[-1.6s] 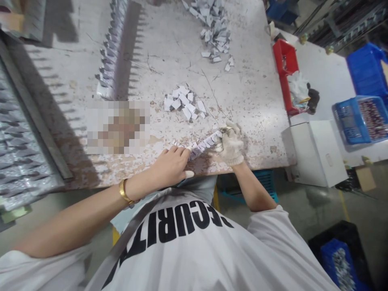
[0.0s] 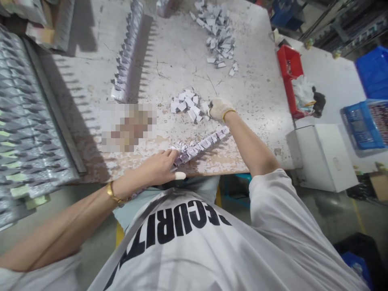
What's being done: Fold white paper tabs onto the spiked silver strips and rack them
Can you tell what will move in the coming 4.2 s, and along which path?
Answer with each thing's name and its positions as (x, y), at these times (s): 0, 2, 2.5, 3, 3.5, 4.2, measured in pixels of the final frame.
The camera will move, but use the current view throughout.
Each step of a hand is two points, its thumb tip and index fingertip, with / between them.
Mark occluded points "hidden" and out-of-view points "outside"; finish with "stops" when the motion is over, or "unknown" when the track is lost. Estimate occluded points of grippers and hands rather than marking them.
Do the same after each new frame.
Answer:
spiked silver strip filled with tabs: (182, 158) (191, 152) (188, 153) (188, 153) (183, 156) (184, 154)
white paper tab: (206, 109) (228, 165) (222, 131) (219, 133) stops
left hand: (183, 175)/(175, 161) (217, 167)/(208, 174) (192, 164)/(187, 156) (190, 165)/(189, 158) (191, 163)/(188, 155) (183, 160)/(190, 159)
right hand: (208, 112)/(209, 110) (231, 151)/(222, 155) (221, 134)/(221, 132) (217, 135)/(216, 133) (218, 139)/(214, 135) (215, 137)/(215, 137)

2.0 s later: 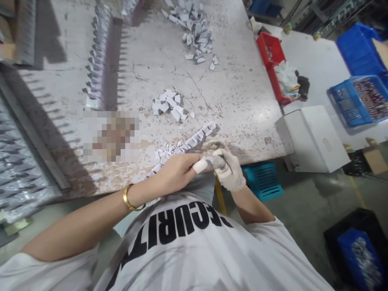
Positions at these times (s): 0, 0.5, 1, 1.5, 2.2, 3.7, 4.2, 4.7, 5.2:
spiked silver strip filled with tabs: (172, 154) (174, 154) (175, 154) (170, 159) (172, 157) (161, 163) (161, 163) (161, 163) (171, 155)
white paper tab: (213, 162) (208, 128) (206, 130) (204, 131) (204, 131) hidden hidden hidden hidden
white paper tab: hidden hidden hidden hidden hidden (184, 142) (199, 165) (207, 166) (211, 127)
left hand: (200, 166)/(193, 174) (179, 165)/(174, 158) (179, 167)/(177, 159) (179, 164)/(176, 157) (170, 163)/(178, 160) (186, 150)/(175, 154) (199, 177)/(178, 184) (195, 169)/(185, 178) (177, 167)/(173, 154)
right hand: (216, 147)/(209, 152) (207, 130)/(207, 129) (204, 132)/(203, 130) (206, 137)/(201, 132) (202, 134)/(202, 134) (193, 138)/(192, 128) unknown

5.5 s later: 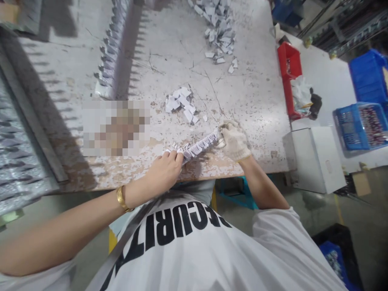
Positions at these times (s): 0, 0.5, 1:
spiked silver strip filled with tabs: (179, 160) (180, 160) (168, 169)
left hand: (175, 167)/(178, 161) (177, 168)/(180, 160) (100, 241)/(95, 210)

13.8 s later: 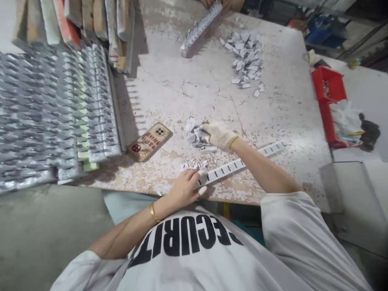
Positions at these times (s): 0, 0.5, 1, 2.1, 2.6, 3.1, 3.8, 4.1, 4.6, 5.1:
white paper tab: hidden (203, 156) (203, 173) (198, 176) (196, 178) (192, 174) (208, 165) (205, 169) (198, 182) (197, 186)
left hand: (205, 186)/(202, 180) (204, 165)/(196, 159) (201, 176)/(191, 172) (188, 184)/(172, 198) (188, 180)/(175, 189) (185, 180)/(175, 190) (186, 165)/(181, 168) (186, 164)/(183, 161) (193, 196)/(179, 193) (189, 193)/(188, 190)
right hand: (203, 136)/(201, 131) (208, 157)/(207, 156) (205, 168)/(205, 169) (205, 167)/(202, 164) (204, 170)/(203, 172) (194, 174)/(197, 170) (206, 162)/(206, 167) (204, 164)/(204, 173) (194, 184)/(199, 179) (203, 183)/(200, 187)

